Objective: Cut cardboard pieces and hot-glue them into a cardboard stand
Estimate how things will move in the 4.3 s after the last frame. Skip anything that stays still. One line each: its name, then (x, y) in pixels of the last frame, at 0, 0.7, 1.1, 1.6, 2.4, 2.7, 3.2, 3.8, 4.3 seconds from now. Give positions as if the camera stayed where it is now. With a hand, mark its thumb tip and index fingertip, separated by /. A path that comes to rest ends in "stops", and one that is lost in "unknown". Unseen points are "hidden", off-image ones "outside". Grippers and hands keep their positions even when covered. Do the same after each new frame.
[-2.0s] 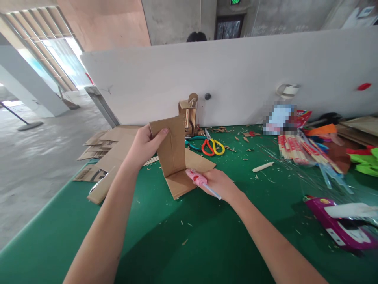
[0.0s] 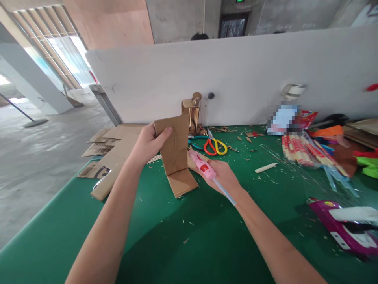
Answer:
pink hot glue gun: (204, 167) (208, 163) (209, 147) (207, 152) (206, 166) (201, 167) (200, 165) (202, 167) (206, 169)
right hand: (201, 170)/(203, 172) (204, 165)/(208, 171) (203, 150)/(210, 158) (204, 156)/(211, 163) (202, 173)/(195, 168) (197, 172)/(191, 171) (195, 171)/(191, 172) (198, 174)/(195, 175) (203, 176)/(197, 177)

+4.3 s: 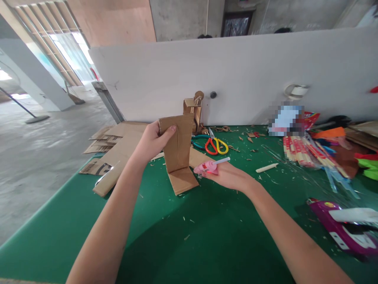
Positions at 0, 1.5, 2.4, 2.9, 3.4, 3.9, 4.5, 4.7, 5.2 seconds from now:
pink hot glue gun: (207, 167) (213, 179) (206, 170) (209, 175) (213, 177) (221, 147) (220, 136) (219, 135) (216, 145)
right hand: (204, 174)/(198, 175) (210, 185)/(201, 183) (204, 176)/(194, 172) (207, 181)/(196, 177) (210, 184)/(200, 178) (210, 152)/(208, 148) (209, 140)/(211, 141) (208, 140)/(211, 143) (207, 150)/(208, 152)

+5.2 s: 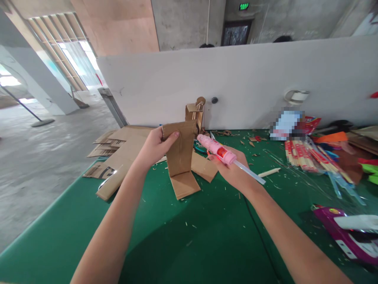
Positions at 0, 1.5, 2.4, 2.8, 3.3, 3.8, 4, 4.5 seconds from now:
pink hot glue gun: (218, 151) (216, 160) (211, 172) (207, 174) (204, 178) stops
right hand: (209, 155)/(211, 157) (208, 164)/(212, 170) (205, 175)/(203, 171) (201, 178)/(203, 176) (201, 182)/(196, 172) (201, 182)/(195, 173) (202, 182)/(197, 174) (201, 180)/(193, 172)

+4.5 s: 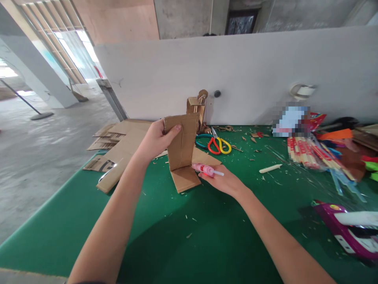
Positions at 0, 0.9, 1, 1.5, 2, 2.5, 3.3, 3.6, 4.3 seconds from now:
pink hot glue gun: (205, 170) (235, 157) (237, 157) (239, 156) (240, 156) (243, 157) stops
rectangular cardboard panel: (204, 158) (204, 158) (204, 158) (204, 158) (204, 158) (204, 158) (200, 160) (200, 151) (235, 143)
left hand: (184, 126)/(183, 128) (180, 127)/(179, 128) (180, 127)/(179, 128) (179, 127)/(179, 126) (178, 129)/(179, 126) (180, 130)/(179, 126) (178, 132)/(179, 126) (177, 133)/(176, 128) (175, 132)/(172, 129)
right hand: (202, 174)/(194, 166) (231, 162)/(229, 159) (233, 162)/(230, 160) (236, 163)/(237, 164) (247, 169)/(256, 174) (210, 169)/(206, 163) (203, 170)/(210, 156) (208, 165)/(213, 158) (206, 166)/(207, 174)

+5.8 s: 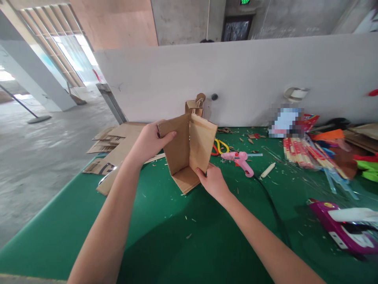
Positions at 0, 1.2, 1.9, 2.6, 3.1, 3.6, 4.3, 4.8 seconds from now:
left hand: (176, 133)/(173, 134) (176, 133)/(171, 135) (177, 134)/(175, 135) (179, 132)/(180, 128) (184, 132)/(184, 121) (182, 131)/(182, 122) (181, 131)/(180, 127) (182, 133)/(180, 127)
right hand: (198, 169)/(197, 169) (199, 169)/(198, 171) (199, 169)/(198, 170) (199, 160)/(199, 150) (202, 128)/(202, 122) (202, 128)/(197, 127) (198, 146)/(199, 137) (201, 170)/(201, 164)

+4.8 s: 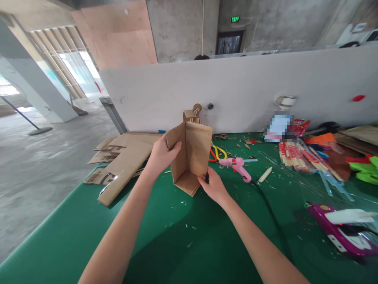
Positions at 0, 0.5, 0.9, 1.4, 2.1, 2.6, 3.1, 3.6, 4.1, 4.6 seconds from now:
left hand: (180, 142)/(179, 137) (180, 160)/(178, 159) (178, 163)/(179, 160) (179, 171)/(181, 164) (177, 178)/(176, 180) (178, 178)/(178, 179) (178, 178)/(180, 174) (180, 142)/(180, 135) (180, 143)/(180, 134) (183, 136)/(183, 132)
right hand: (200, 177)/(200, 170) (203, 174)/(201, 176) (203, 174)/(201, 177) (203, 174)/(201, 176) (203, 175)/(201, 177) (203, 175)/(202, 178) (203, 175)/(201, 178) (204, 175)/(201, 176) (202, 155)/(209, 143) (196, 128)/(193, 127)

